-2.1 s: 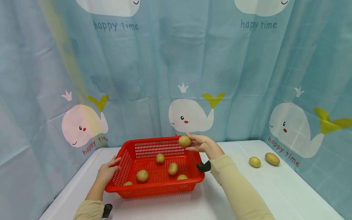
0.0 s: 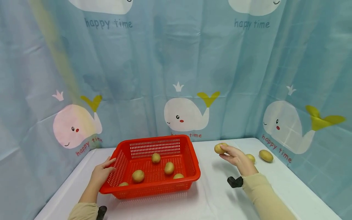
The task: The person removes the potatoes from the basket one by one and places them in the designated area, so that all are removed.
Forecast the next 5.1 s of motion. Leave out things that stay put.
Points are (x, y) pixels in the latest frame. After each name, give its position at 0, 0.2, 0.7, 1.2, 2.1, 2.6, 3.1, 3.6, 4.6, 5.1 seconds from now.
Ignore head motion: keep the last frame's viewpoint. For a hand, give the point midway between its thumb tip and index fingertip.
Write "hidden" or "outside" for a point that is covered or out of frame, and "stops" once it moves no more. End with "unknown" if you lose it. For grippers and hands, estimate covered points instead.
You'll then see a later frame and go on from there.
yellow potato: (220, 149) (223, 150) (229, 158) (228, 161) (225, 157) (227, 159) stops
right hand: (217, 147) (219, 149) (226, 157) (228, 161) (230, 160) (225, 160) (228, 160) (230, 159) (231, 159) (228, 146)

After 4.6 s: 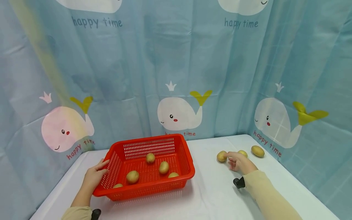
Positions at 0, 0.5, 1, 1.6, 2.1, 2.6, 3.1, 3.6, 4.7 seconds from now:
yellow potato: (164, 167) (164, 167) (164, 167) (164, 167) (164, 167) (164, 167) (164, 168) (164, 168) (164, 155)
right hand: (225, 155) (221, 143) (207, 136) (181, 134) (166, 144) (164, 158) (162, 163) (160, 164) (160, 155)

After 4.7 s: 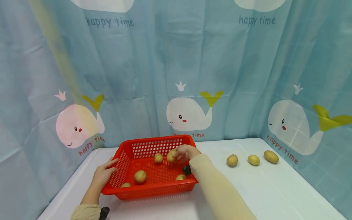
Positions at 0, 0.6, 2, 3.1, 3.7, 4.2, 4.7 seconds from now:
yellow potato: (172, 156) (174, 148) (209, 145) (211, 163) stops
right hand: (168, 156) (170, 147) (206, 143) (208, 162) (206, 162) (208, 160) (209, 148)

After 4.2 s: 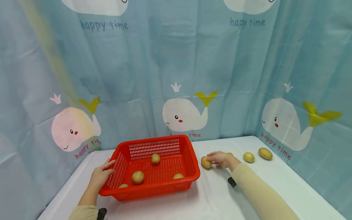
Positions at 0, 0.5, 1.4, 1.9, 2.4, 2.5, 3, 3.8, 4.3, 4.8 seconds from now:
yellow potato: (155, 159) (155, 159) (155, 159) (155, 159) (155, 159) (155, 159) (155, 160) (155, 159) (159, 147) (178, 143)
right hand: (205, 159) (205, 147) (176, 135) (162, 143) (154, 154) (153, 154) (149, 160) (150, 161) (155, 149) (173, 144)

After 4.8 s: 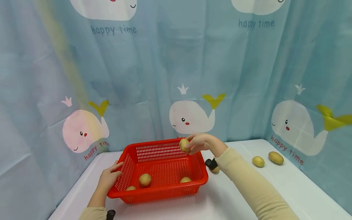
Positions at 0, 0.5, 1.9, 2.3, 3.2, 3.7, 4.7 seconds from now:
yellow potato: (185, 145) (201, 149) (252, 155) (265, 156) hidden hidden (293, 171)
right hand: (180, 147) (198, 148) (248, 153) (265, 156) unknown

